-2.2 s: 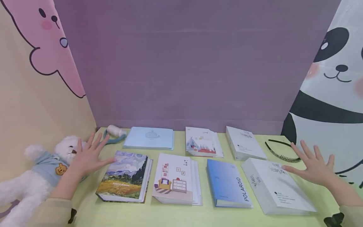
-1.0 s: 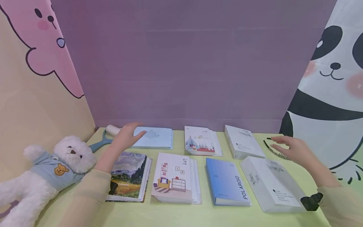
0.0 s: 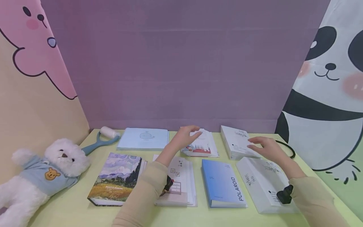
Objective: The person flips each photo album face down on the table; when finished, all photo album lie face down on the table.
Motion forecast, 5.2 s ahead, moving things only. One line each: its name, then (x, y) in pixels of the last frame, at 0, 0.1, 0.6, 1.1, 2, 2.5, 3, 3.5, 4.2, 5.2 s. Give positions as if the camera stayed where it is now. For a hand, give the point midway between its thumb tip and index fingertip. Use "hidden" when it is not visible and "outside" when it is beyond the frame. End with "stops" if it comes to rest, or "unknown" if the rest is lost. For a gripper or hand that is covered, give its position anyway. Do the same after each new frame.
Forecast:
small white photo album with black lettering: (238, 142) (238, 142) (238, 142) (238, 142) (237, 142) (236, 141) (235, 137) (234, 136) (236, 133) (240, 136)
left hand: (207, 131) (211, 132) (225, 140) (233, 147) (235, 151) (235, 149) (235, 143) (232, 142) (236, 136) (243, 146)
right hand: (253, 143) (251, 143) (246, 146) (244, 148) (242, 151) (243, 149) (244, 144) (243, 140) (246, 133) (252, 131)

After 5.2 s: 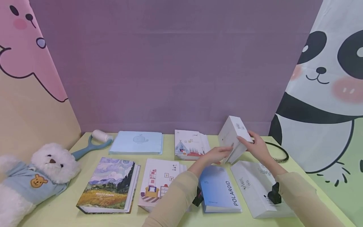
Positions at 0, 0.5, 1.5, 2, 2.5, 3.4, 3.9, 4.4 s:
small white photo album with black lettering: (234, 139) (232, 140) (232, 143) stops
left hand: (237, 148) (234, 154) (231, 156) stops
right hand: (246, 134) (249, 135) (254, 144) (254, 149) (253, 151) stops

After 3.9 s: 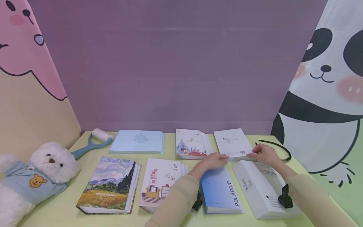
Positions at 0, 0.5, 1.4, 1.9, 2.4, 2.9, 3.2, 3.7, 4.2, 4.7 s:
left hand: (233, 157) (234, 157) (208, 137) (192, 135) (187, 142) (186, 145) (184, 147) (184, 149) (182, 148) (178, 145)
right hand: (254, 153) (255, 152) (232, 137) (214, 140) (204, 146) (204, 149) (203, 151) (203, 151) (201, 151) (197, 148)

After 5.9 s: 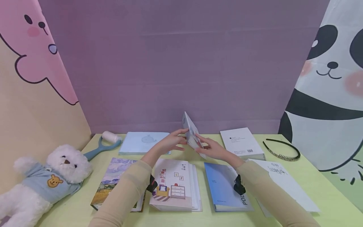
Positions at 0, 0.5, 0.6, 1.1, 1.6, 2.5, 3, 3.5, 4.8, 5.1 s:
photo album with tent illustration: (193, 134) (192, 134) (192, 133) (195, 135) (198, 134) (204, 134) (202, 136) (197, 139) (194, 143) (194, 143)
left hand: (194, 133) (194, 131) (195, 131) (199, 134) (200, 132) (206, 138) (205, 145) (194, 150) (189, 152) (188, 152)
right hand: (203, 140) (203, 140) (204, 139) (206, 136) (211, 132) (213, 129) (219, 131) (216, 136) (216, 145) (215, 147)

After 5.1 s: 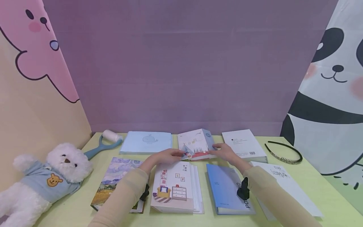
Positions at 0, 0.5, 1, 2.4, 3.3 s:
right hand: (217, 148) (216, 152) (215, 151) (203, 140) (172, 137)

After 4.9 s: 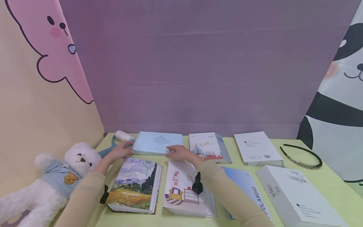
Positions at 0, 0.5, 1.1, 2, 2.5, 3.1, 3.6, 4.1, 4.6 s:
pale blue photo album: (158, 143) (157, 143) (156, 142) (156, 139) (152, 137) (152, 135) (155, 134) (156, 134) (158, 134)
left hand: (143, 144) (141, 140) (142, 136) (148, 131) (143, 131) (143, 130) (149, 123) (147, 120) (150, 119)
right hand: (173, 149) (171, 152) (169, 154) (167, 152) (164, 149) (156, 144) (155, 137) (155, 127) (158, 122)

